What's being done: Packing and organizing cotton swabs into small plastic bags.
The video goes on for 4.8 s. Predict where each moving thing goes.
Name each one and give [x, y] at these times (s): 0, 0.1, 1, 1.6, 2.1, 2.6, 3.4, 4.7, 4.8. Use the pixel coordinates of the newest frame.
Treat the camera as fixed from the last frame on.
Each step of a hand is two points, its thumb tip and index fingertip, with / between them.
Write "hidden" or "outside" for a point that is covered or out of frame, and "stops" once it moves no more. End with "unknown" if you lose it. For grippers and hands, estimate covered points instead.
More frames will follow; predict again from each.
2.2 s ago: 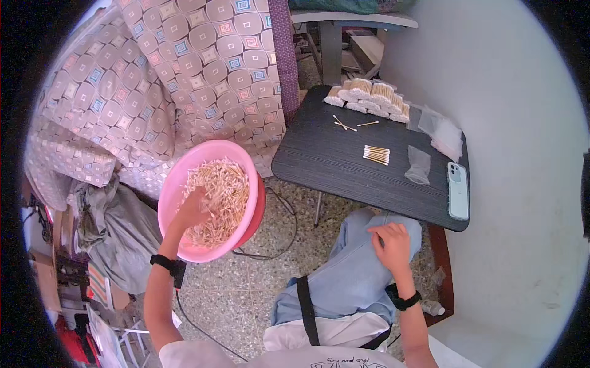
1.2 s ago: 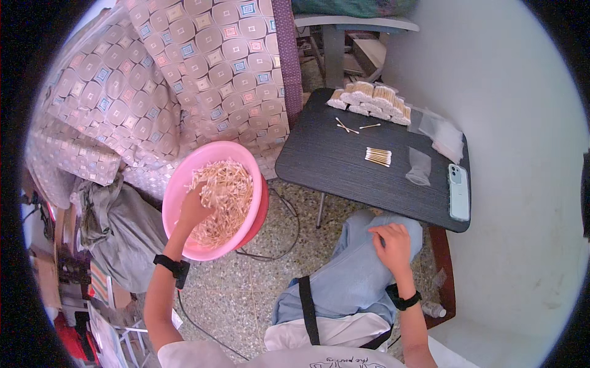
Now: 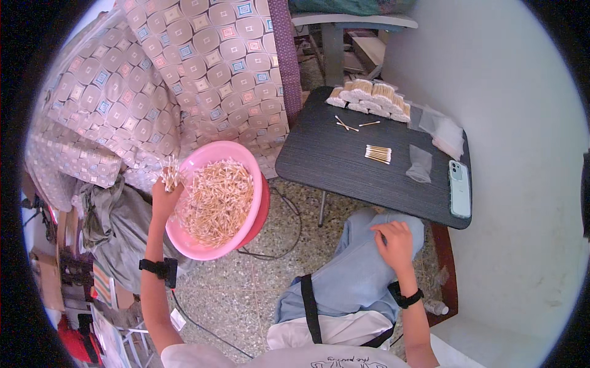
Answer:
large heap of loose cotton swabs: [171, 177] [171, 176] [330, 123] [342, 128] stops
small aligned bundle of cotton swabs: [378, 154] [378, 154] [378, 154] [378, 154] [378, 154] [378, 172] [367, 176] [415, 207] [412, 205]
left hand: [179, 184]/[173, 177] [180, 185]/[175, 177] [334, 130]/[334, 108] [343, 140]/[342, 109] [369, 158]/[381, 140] [375, 188]/[378, 165] [364, 180]/[362, 173] [407, 174]/[409, 163] [406, 173]/[408, 163]
right hand: [379, 233]/[376, 231] [378, 233]/[375, 231] [377, 235]/[375, 231] [379, 238]/[378, 232] [378, 236]/[377, 231] [376, 235]/[373, 229] [372, 183]/[373, 180] [419, 212]/[413, 218] [417, 211]/[411, 217]

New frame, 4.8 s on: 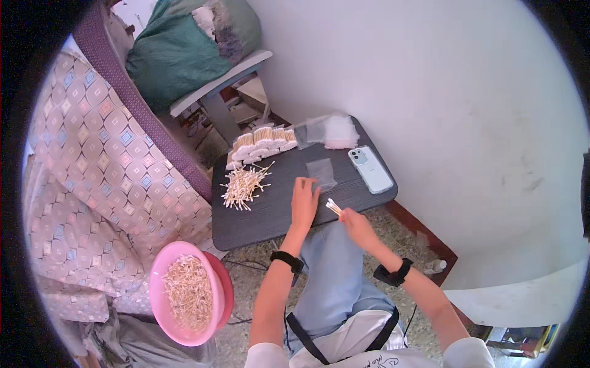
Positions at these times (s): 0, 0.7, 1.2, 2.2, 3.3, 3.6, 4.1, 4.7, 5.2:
small aligned bundle of cotton swabs: [336, 210] [326, 204] [322, 216] [313, 242] [314, 222] [315, 208] [310, 209] stops
small clear plastic bag: [321, 175] [320, 190] [319, 226] [316, 235] [313, 211] [312, 197] stops
left hand: [318, 187]/[315, 179] [324, 223]/[322, 215] [316, 221]/[314, 219] [308, 225]/[307, 222] [306, 220]/[299, 208] [304, 207]/[291, 192] [314, 263]/[283, 201] [322, 266]/[307, 209] [313, 268]/[291, 209]
right hand: [344, 211]/[345, 219] [329, 209]/[325, 217] [325, 225]/[328, 222] [325, 236]/[323, 236] [324, 215]/[323, 214] [326, 202]/[330, 192] [337, 251]/[334, 194] [329, 264]/[319, 207] [336, 261]/[326, 204]

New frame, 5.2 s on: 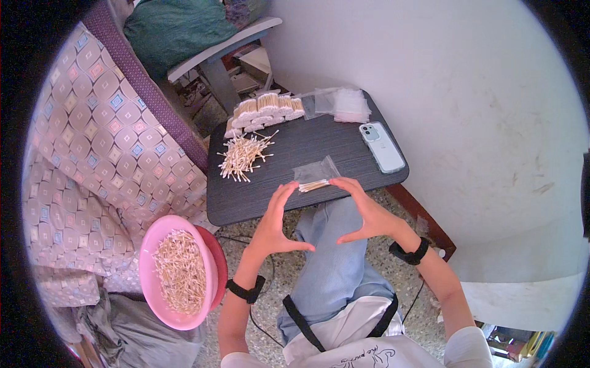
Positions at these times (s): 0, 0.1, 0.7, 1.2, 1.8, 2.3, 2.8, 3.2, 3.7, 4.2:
small aligned bundle of cotton swabs: [313, 185] [313, 185] [313, 185] [313, 185] [316, 176] [318, 174] stops
small clear plastic bag: [316, 173] [316, 173] [316, 173] [316, 173] [322, 165] stops
small bunch of cotton swabs: hidden hidden hidden hidden hidden hidden hidden hidden [288, 141] [287, 154]
left hand: [315, 250]/[294, 184] [317, 252]/[293, 182] [292, 218]/[277, 187] [258, 166]/[238, 146] [250, 165]/[245, 153] [260, 169]/[250, 154] [265, 165]/[250, 149] [265, 164]/[250, 149] [263, 161]/[245, 146] [262, 161]/[243, 149]
right hand: [340, 244]/[334, 181] [340, 244]/[334, 180] [339, 232]/[332, 203] [335, 230]/[331, 227] [326, 184]/[319, 176] [283, 168]/[267, 142] [267, 148]/[262, 144] [291, 131]/[287, 127] [302, 140]/[295, 136] [292, 158]/[291, 145]

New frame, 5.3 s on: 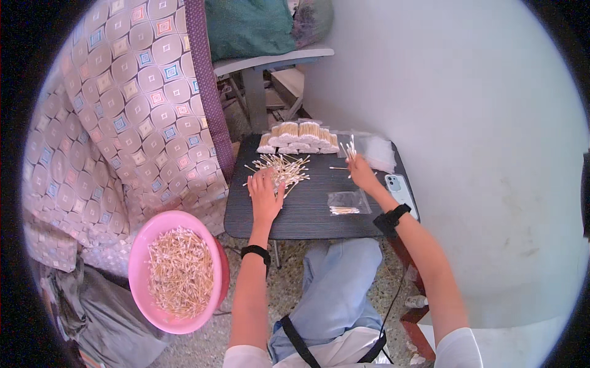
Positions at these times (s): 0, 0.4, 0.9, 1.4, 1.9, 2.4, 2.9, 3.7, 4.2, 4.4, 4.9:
small bunch of cotton swabs: [349, 152] [335, 177] [347, 193] [345, 196] [308, 220] [314, 250] [321, 252] [351, 269] [347, 277] stops
left hand: [284, 182]/[272, 167] [321, 202]/[318, 190] [336, 225]/[338, 217] [331, 233]/[324, 212] [316, 213]/[326, 219] [316, 237]/[325, 247] [321, 243]/[331, 253] [352, 274]/[354, 270] [352, 281]/[356, 274] stops
right hand: [348, 158]/[350, 160] [329, 182]/[322, 186] [340, 201]/[332, 204] [339, 205]/[332, 207] [313, 233]/[312, 224] [328, 264]/[315, 259] [356, 255]/[344, 257] [363, 249]/[359, 243] [350, 254]/[342, 257] [350, 260]/[344, 264] [348, 262]/[342, 260]

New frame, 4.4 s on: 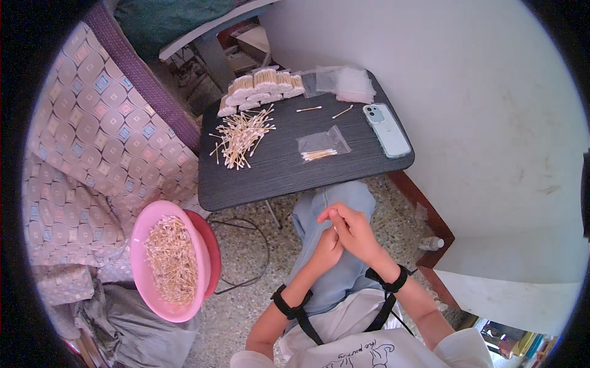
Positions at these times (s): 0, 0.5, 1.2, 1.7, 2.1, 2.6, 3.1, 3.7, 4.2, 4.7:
small bunch of cotton swabs: [336, 233] [334, 236] [310, 220] [303, 225] [305, 223] [308, 224] [304, 222] [302, 222] [300, 218] [343, 218]
left hand: [347, 234]/[351, 225] [348, 231]/[348, 227] [286, 206]/[313, 219] [278, 205]/[298, 232] [299, 208]/[302, 232] [303, 200]/[312, 223] [289, 193]/[302, 222] [283, 197]/[300, 228] [294, 198]/[299, 225] [336, 194]/[346, 214]
right hand: [331, 212]/[326, 217] [330, 214]/[325, 213] [327, 247]/[336, 215] [341, 251]/[341, 243] [333, 248]/[335, 242] [323, 243]/[325, 237] [333, 204]/[323, 185] [346, 188]/[316, 177] [323, 228]/[321, 204] [340, 228]/[344, 220]

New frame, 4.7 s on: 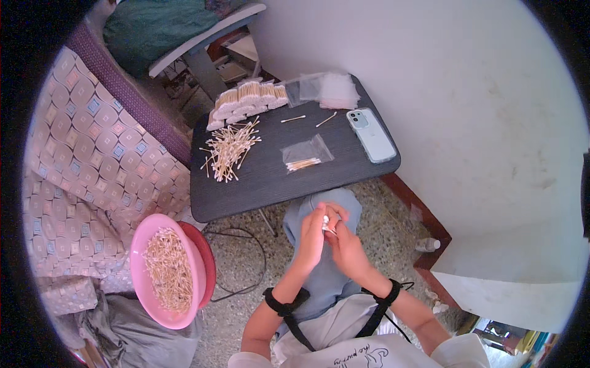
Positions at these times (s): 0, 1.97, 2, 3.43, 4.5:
small aligned bundle of cotton swabs: [302, 164] [290, 171] stops
small clear plastic bag: [307, 154] [298, 162] [298, 162] [296, 162] [296, 166]
small bunch of cotton swabs: [327, 226] [320, 172] [320, 171] [320, 169] hidden
left hand: [317, 203]/[329, 222] [309, 171]/[309, 169] [308, 171]/[307, 170] [313, 169]/[312, 164] [315, 175]/[312, 167]
right hand: [326, 236]/[330, 228] [330, 177]/[337, 179] [329, 176]/[336, 177] [324, 169]/[323, 162] [320, 177]/[321, 167]

